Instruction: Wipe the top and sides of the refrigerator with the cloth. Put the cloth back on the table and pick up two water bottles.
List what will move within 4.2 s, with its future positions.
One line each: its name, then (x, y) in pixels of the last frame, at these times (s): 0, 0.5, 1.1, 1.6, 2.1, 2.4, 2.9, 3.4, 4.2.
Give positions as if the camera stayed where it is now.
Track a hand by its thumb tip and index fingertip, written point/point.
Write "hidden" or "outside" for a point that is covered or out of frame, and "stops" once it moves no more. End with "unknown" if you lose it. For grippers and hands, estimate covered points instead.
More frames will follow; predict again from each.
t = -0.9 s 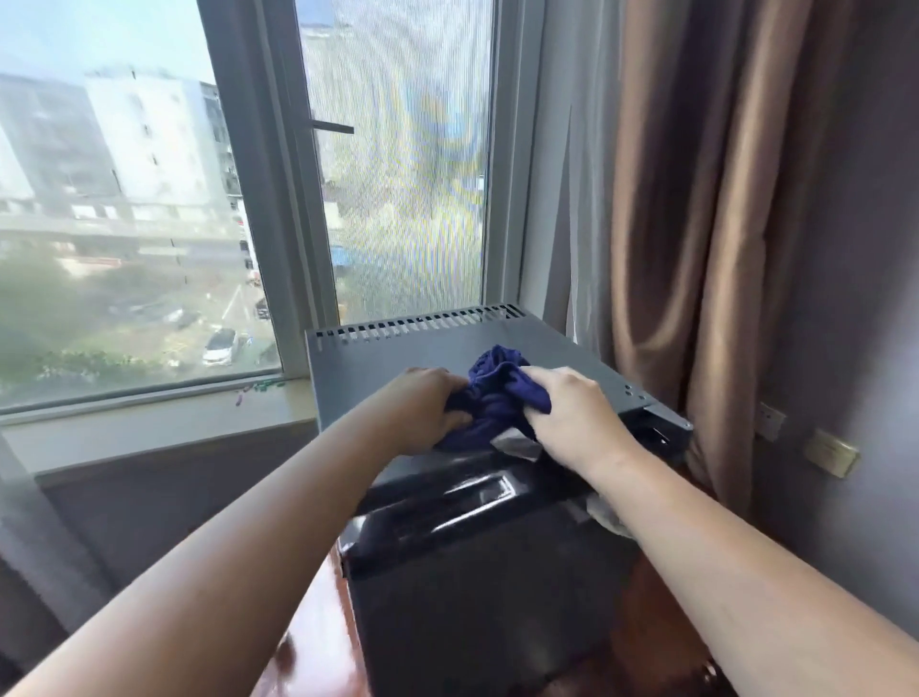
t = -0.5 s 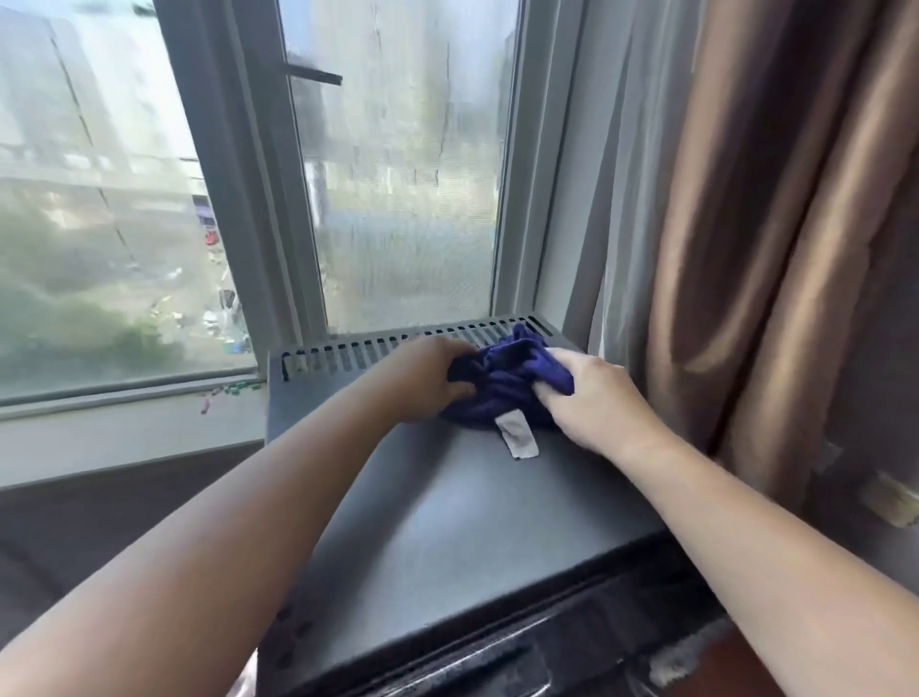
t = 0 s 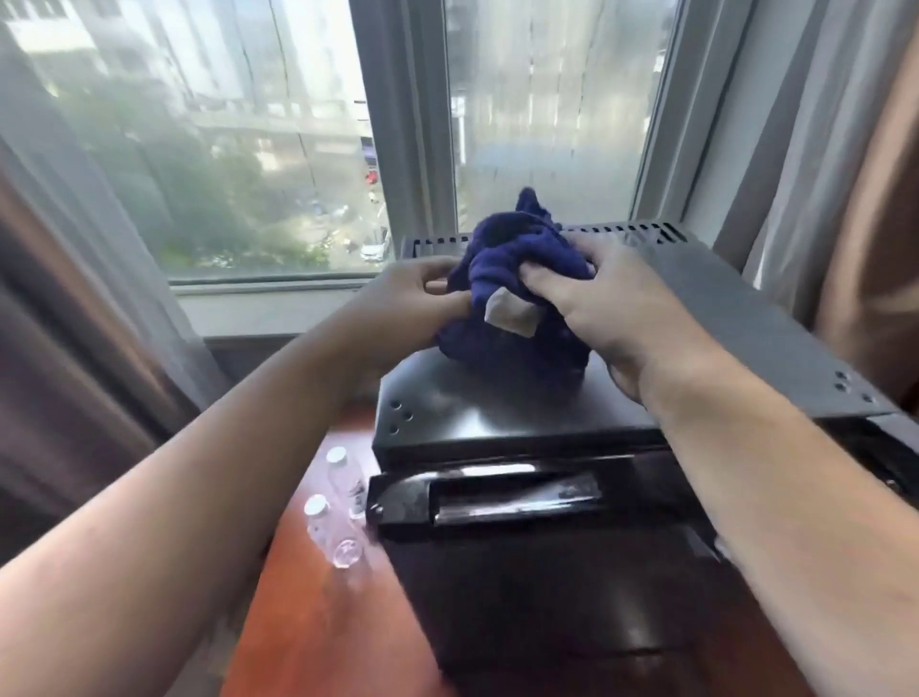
blue cloth: (514, 287) (292, 375) (311, 630) stops
clear water bottle with white cap: (347, 483) (347, 483) (347, 483) (347, 483) (347, 483) (340, 512) (322, 589) (387, 682) outside
clear water bottle with white cap: (332, 532) (332, 532) (332, 532) (332, 532) (332, 532) (321, 532) (354, 613) outside outside
black mini refrigerator door: (617, 582) (617, 582) (617, 582) (617, 582) (617, 582) (617, 582) (617, 582) (617, 582) (636, 654)
left hand: (480, 307)/(494, 291) (173, 450)/(231, 450) (234, 643)/(245, 630) (255, 568)/(280, 535) (307, 472)/(347, 464) (309, 497)/(328, 505) (304, 580)/(346, 536) (372, 658)/(395, 539) outside
right hand: (518, 265)/(514, 254) (180, 464)/(212, 386) (218, 660)/(274, 602) (260, 615)/(303, 582) (287, 539)/(310, 493) (292, 538)/(301, 500) (298, 626)/(326, 587) outside/(385, 693) outside

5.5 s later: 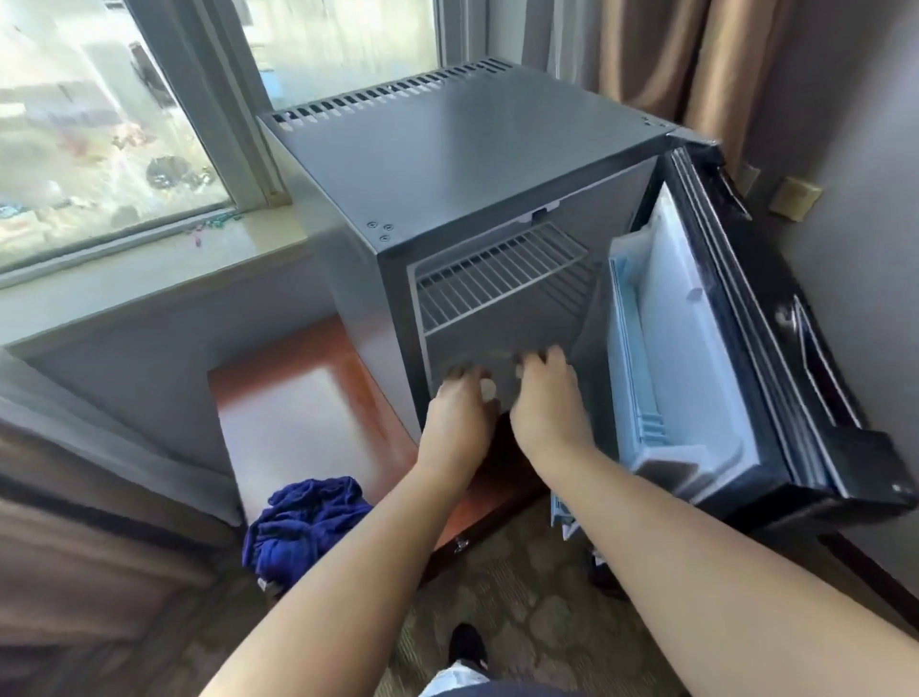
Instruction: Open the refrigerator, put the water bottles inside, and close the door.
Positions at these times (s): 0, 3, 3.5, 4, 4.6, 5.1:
clear water bottle with white cap: (485, 392) hidden (437, 320) (437, 320) (437, 320) hidden
black mini refrigerator door: (711, 366) (711, 366) (711, 366) (711, 366) (677, 418) (562, 350)
left hand: (491, 395)/(487, 372) (482, 352)/(455, 330) (524, 403)/(532, 382) (906, 470)/outside outside/(917, 432) (474, 301)/(467, 236)
right hand: (527, 390)/(521, 361) (497, 318)/(514, 304) (535, 373)/(533, 358) (798, 556)/(791, 539) (885, 513)/(853, 480) (549, 331)/(513, 274)

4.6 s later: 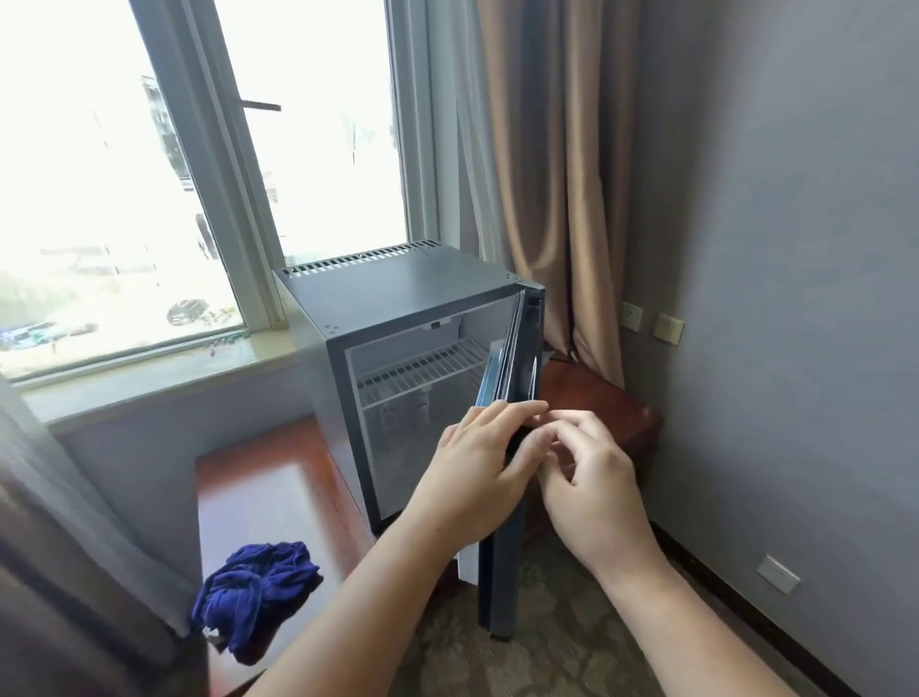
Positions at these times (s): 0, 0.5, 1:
black mini refrigerator door: (510, 446) (437, 401) (462, 395)
left hand: (533, 426)/(541, 400) (369, 360)/(371, 329) (392, 310)/(384, 316)
right hand: (535, 442)/(519, 426) (409, 377)/(395, 348) (446, 315)/(440, 326)

